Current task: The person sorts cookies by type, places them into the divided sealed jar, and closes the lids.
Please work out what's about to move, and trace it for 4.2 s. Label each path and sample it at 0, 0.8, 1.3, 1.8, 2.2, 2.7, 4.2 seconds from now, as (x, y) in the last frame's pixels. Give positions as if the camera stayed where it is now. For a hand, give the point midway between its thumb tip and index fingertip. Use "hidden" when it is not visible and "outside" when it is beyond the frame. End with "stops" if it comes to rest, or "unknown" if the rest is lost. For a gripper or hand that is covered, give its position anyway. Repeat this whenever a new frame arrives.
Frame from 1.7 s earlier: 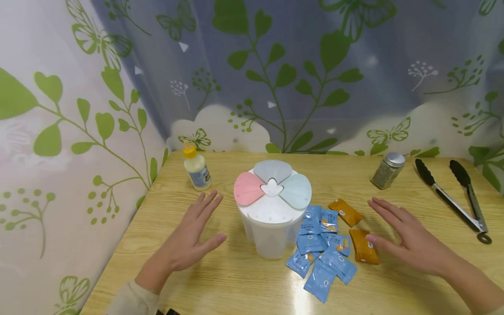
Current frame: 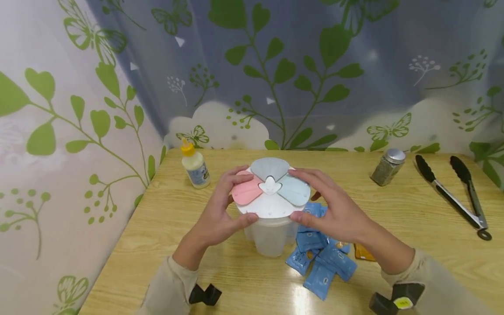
orange cookie packet: (364, 252) (364, 252) (364, 252) (363, 242) (364, 242) (365, 244) (354, 221)
left hand: (254, 192) (250, 182) stops
right hand: (289, 191) (300, 180) (337, 204) (356, 228) (358, 232) (357, 232) (361, 207)

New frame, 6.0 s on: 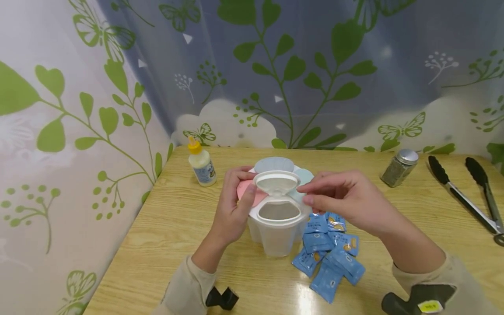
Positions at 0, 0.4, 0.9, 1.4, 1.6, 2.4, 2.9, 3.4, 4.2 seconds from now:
orange cookie packet: (354, 213) (354, 213) (354, 213) (354, 211) (353, 210) (362, 213) (362, 209) (349, 210) (313, 191)
right hand: (301, 196) (322, 197) (344, 193) (349, 198) (348, 201) (356, 201) (358, 202) (348, 204) (320, 186)

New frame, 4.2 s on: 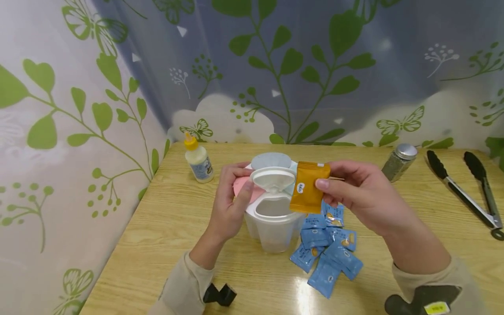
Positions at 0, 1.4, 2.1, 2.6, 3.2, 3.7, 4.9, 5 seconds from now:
right hand: (318, 181) (296, 191) (301, 190) (293, 180) (291, 185) (292, 184) (300, 176) (302, 175)

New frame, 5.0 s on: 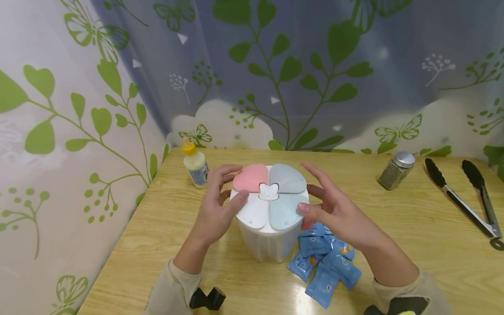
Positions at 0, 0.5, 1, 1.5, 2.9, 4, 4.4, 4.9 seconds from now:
left hand: (246, 179) (249, 185) (255, 186) (257, 195) (253, 184) stops
right hand: (300, 183) (296, 189) (292, 195) (291, 192) (322, 197) (328, 216) (328, 219) (329, 208)

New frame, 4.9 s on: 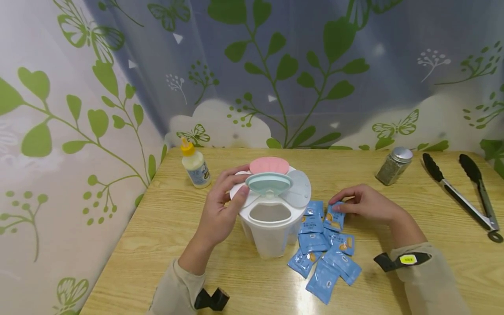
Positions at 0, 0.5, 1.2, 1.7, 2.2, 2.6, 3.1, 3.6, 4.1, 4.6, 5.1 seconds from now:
blue cookie packet: (335, 217) (333, 212) (335, 209) (301, 201) (277, 208) hidden hidden hidden hidden hidden hidden
right hand: (328, 204) (330, 199) (338, 194) (316, 188) (297, 198) (309, 192) (328, 189) (320, 190) (315, 195) (311, 202) (310, 204)

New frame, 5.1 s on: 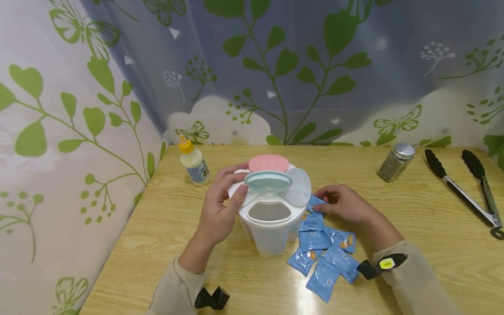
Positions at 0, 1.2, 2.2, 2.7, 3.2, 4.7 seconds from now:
blue cookie packet: (317, 206) (333, 190) (311, 196) (288, 203) hidden hidden
right hand: (310, 202) (332, 186) (311, 199) (293, 208) (302, 211) (310, 216)

